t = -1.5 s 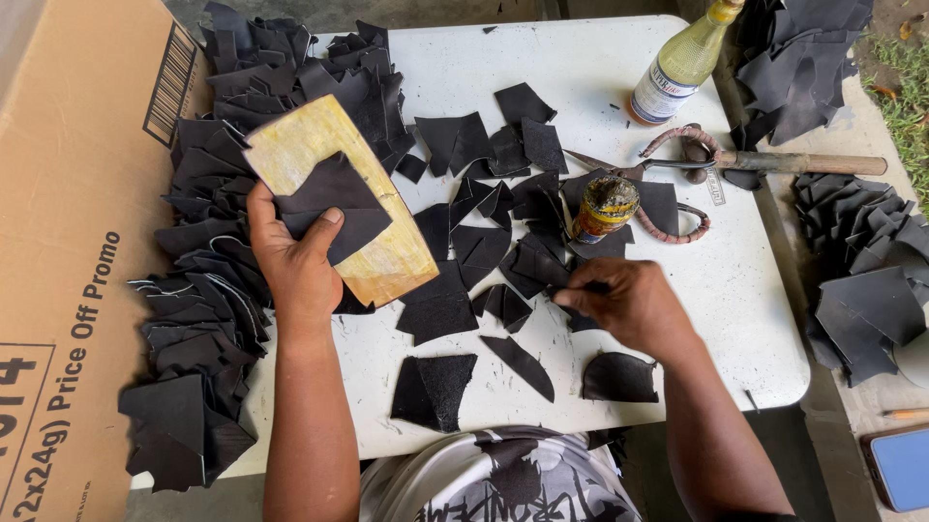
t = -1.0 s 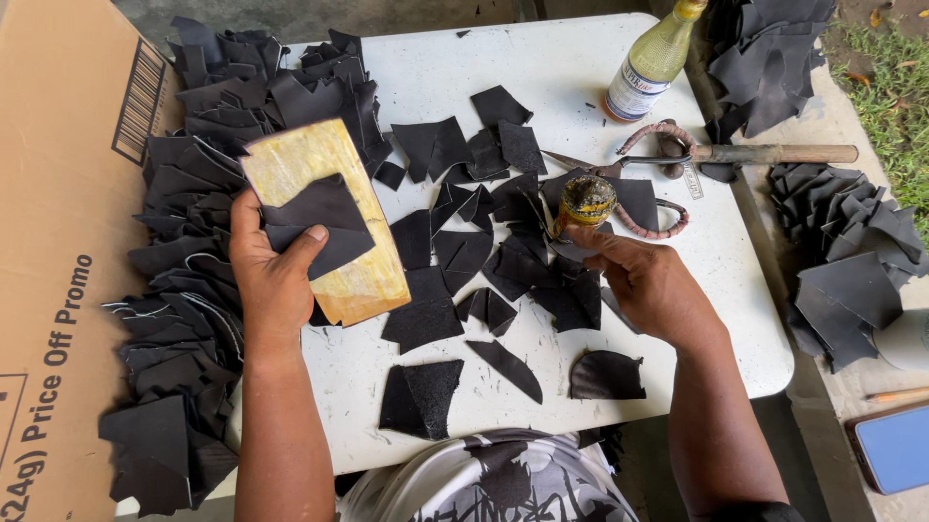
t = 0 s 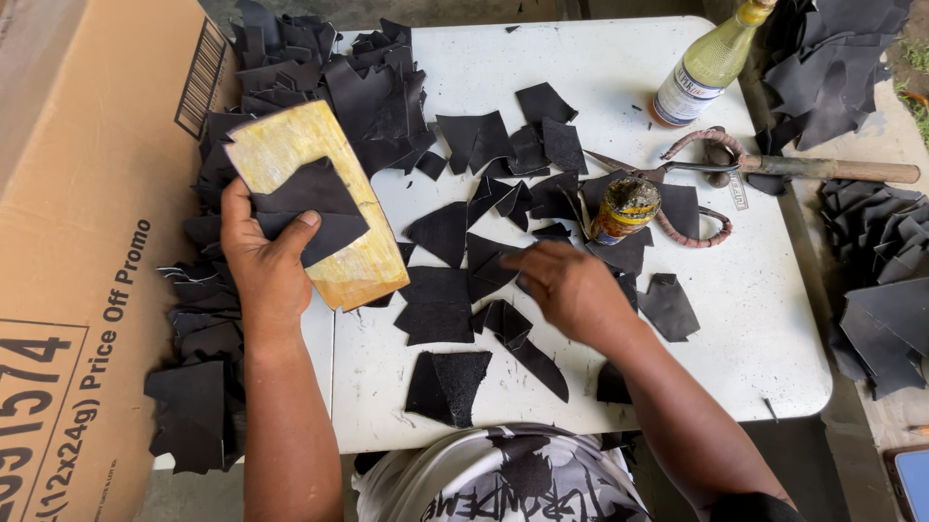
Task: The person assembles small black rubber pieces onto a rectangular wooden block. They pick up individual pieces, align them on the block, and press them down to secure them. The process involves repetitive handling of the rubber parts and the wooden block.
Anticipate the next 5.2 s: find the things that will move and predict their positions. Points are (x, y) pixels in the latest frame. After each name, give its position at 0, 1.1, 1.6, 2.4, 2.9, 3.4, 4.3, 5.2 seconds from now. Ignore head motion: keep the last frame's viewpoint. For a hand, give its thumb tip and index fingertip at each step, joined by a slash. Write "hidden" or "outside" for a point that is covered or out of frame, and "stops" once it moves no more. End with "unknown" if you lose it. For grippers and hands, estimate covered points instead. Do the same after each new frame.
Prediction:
rectangular wooden block: (319, 204) (348, 217) (364, 217) (401, 224) (407, 229) (393, 222) (335, 211) (285, 228)
large notched black rubber piece: (311, 210) (341, 221) (357, 220) (393, 227) (400, 231) (386, 226) (329, 215) (277, 232)
small angular black rubber piece: hidden hidden hidden hidden hidden (567, 239) (499, 232) (558, 207)
small yellow glue can: (624, 210) (624, 210) (625, 206) (654, 108) stops
pointed black rubber piece: (609, 300) (609, 300) (609, 300) (609, 300) (660, 283) (673, 294) stops
left hand: (315, 214)/(271, 164) (347, 224)/(309, 176) (359, 226)/(329, 179) (398, 230)/(372, 182) (403, 236)/(379, 187) (389, 229)/(362, 180) (334, 220)/(296, 172) (275, 236)/(258, 172)
right hand: (518, 279)/(508, 262) (473, 261)/(465, 213) (603, 228)/(627, 147) (667, 137)/(681, 95) (669, 283)/(660, 221) (789, 169)/(791, 153) (498, 254)/(479, 196) (573, 219)/(558, 165)

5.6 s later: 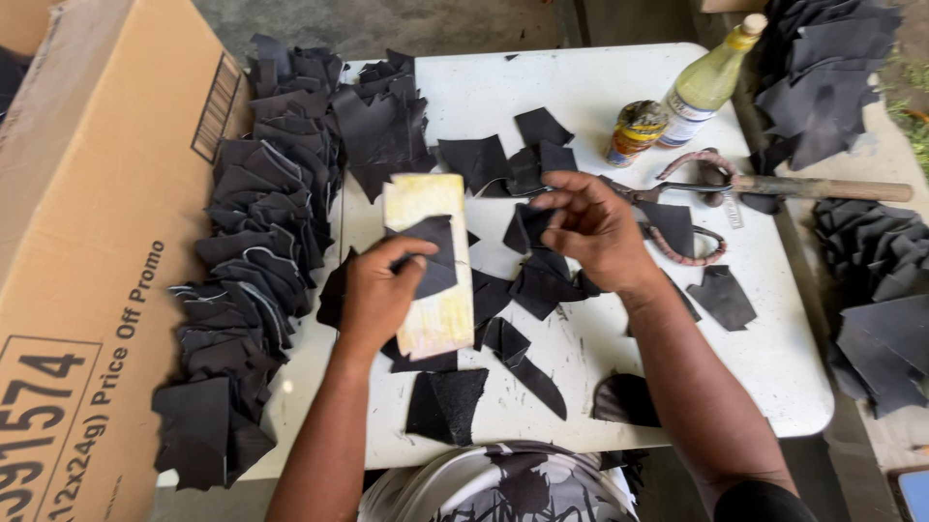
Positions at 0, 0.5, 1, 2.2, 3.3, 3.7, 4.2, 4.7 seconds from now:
rectangular wooden block: (430, 267) (490, 271) (506, 299) (494, 268) (402, 230) (409, 231) (468, 268) (481, 271)
large notched black rubber piece: (427, 255) (486, 260) (504, 289) (482, 260) (388, 228) (396, 232) (459, 260) (474, 263)
small angular black rubber piece: (528, 228) (541, 234) (541, 252) (624, 200) (664, 208) (641, 203) (567, 245) (548, 252)
left hand: (422, 266)/(433, 252) (502, 243)/(495, 253) (505, 264)/(513, 265) (489, 271)/(466, 207) (397, 234)/(340, 185) (406, 236)/(354, 186) (466, 267)/(452, 234) (481, 270)/(481, 248)
right hand: (547, 239)/(547, 181) (559, 250)/(564, 179) (578, 259)/(578, 195) (637, 212)/(649, 189) (674, 191)/(691, 184) (647, 211)/(645, 165) (574, 264)/(578, 200) (548, 270)/(537, 226)

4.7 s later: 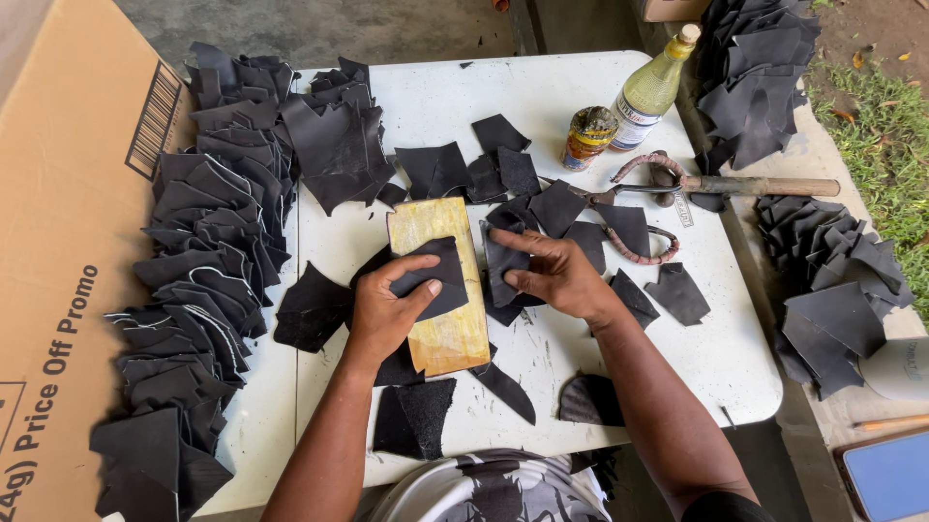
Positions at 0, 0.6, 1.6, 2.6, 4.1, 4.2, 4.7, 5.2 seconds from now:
rectangular wooden block: (438, 286) (450, 293) (449, 290) (455, 296) (465, 298) (467, 306) stops
large notched black rubber piece: (431, 277) (439, 283) (440, 282) (445, 285) (453, 290) stops
small angular black rubber piece: (505, 262) (497, 269) (495, 269) (495, 269) (501, 283) (504, 289) (498, 282) (497, 272)
left hand: (438, 284)/(437, 262) (452, 297)/(447, 259) (453, 296)/(450, 262) (454, 292)/(410, 224) (449, 287)/(428, 221) (454, 298)/(435, 235) (466, 252)/(465, 245) (458, 252)/(463, 255)
right hand: (506, 281)/(493, 237) (494, 291)/(481, 239) (496, 294)/(479, 243) (481, 279)/(478, 238) (485, 278)/(505, 213) (487, 282)/(506, 216) (500, 282)/(504, 219) (510, 266)/(503, 216)

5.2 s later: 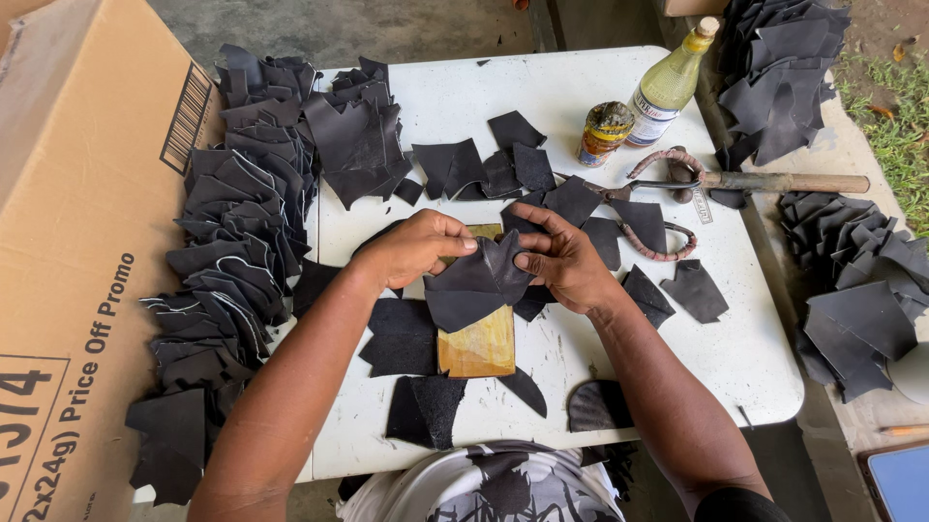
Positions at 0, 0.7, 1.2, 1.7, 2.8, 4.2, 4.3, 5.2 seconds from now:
large notched black rubber piece: (464, 287) (486, 238) (463, 232) (451, 224) (456, 231) (460, 234) (462, 233) (469, 273)
small angular black rubber piece: (507, 265) (545, 239) (528, 246) (518, 229) (521, 241) (527, 234) (529, 231) (524, 255)
left hand: (469, 245)/(474, 249) (424, 218)/(446, 211) (476, 252)/(475, 240) (473, 253)/(475, 239) (475, 258)/(477, 245) (486, 254)/(483, 243) (487, 254)/(484, 245) (493, 267)/(485, 254)
right hand: (520, 260)/(514, 210) (540, 232)/(535, 217) (527, 269)/(517, 259) (508, 263)/(506, 237) (514, 247)/(517, 228) (511, 248)/(520, 222) (510, 248)/(521, 224) (513, 264)/(511, 251)

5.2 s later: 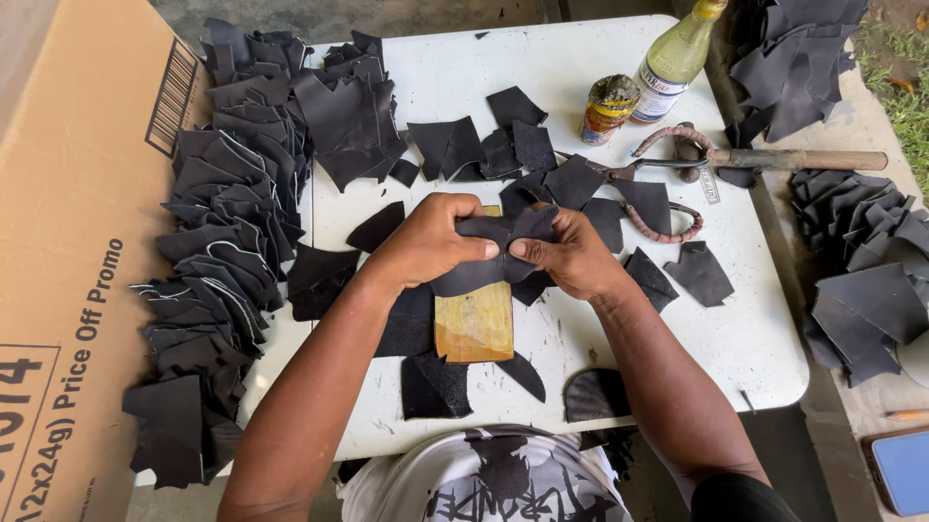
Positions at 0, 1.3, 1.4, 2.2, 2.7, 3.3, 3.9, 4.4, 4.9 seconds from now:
large notched black rubber piece: (470, 258) (478, 266) (477, 267) (479, 263) (467, 284) (469, 280) (472, 278) (476, 281) (484, 281)
small angular black rubber piece: (528, 239) (528, 241) (526, 243) (513, 262) (522, 273) stops
left hand: (495, 252)/(487, 239) (499, 239)/(501, 221) (498, 240)/(498, 222) (482, 258)/(487, 230) (492, 248)/(495, 243) (491, 251)/(490, 242) (489, 232)/(489, 237) (493, 227)/(492, 232) (494, 225)/(493, 233)
right hand: (516, 249)/(514, 235) (517, 237)/(513, 226) (515, 238)/(510, 228) (506, 255)/(501, 244) (508, 247)/(509, 239) (504, 251)/(507, 242) (509, 237)/(509, 234) stops

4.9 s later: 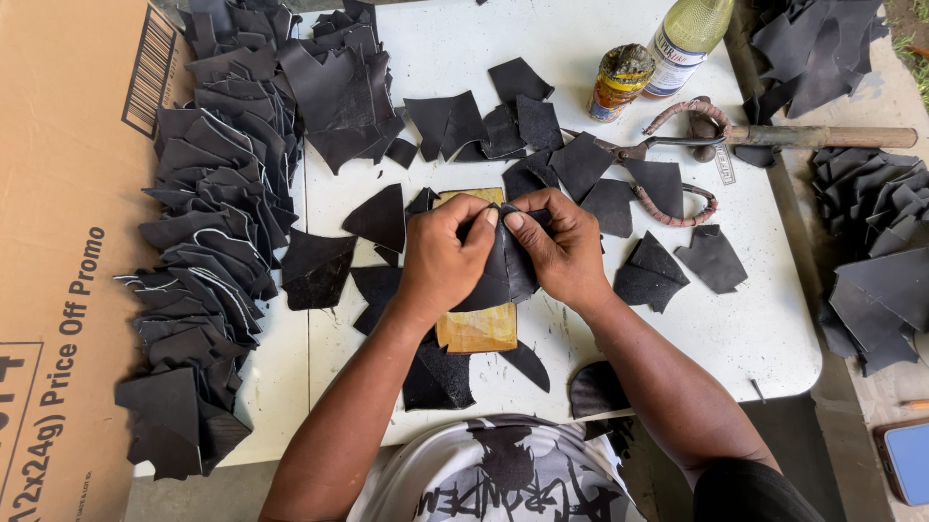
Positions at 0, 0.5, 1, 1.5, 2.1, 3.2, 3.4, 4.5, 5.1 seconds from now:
large notched black rubber piece: (480, 271) (463, 269) (441, 266) (440, 268) (438, 260) (438, 247) (446, 247) (450, 194) (447, 196)
small angular black rubber piece: (521, 261) (511, 261) (481, 250) (478, 254) (474, 248) (469, 237) (478, 240) (510, 187) (512, 197)
left hand: (492, 212)/(491, 221) (457, 239)/(459, 223) (451, 259)/(442, 225) (446, 261)/(437, 223) (449, 263)/(431, 218) (464, 268)/(429, 216) (462, 270)/(417, 219) (474, 212)/(443, 174) (472, 210)/(456, 181)
right hand: (510, 218)/(514, 214) (498, 259)/(510, 201) (462, 272)/(463, 233) (436, 265)/(453, 218) (419, 262)/(446, 207) (458, 258)/(451, 222) (491, 229)/(492, 213) (497, 201)/(504, 178) (492, 207)/(496, 180)

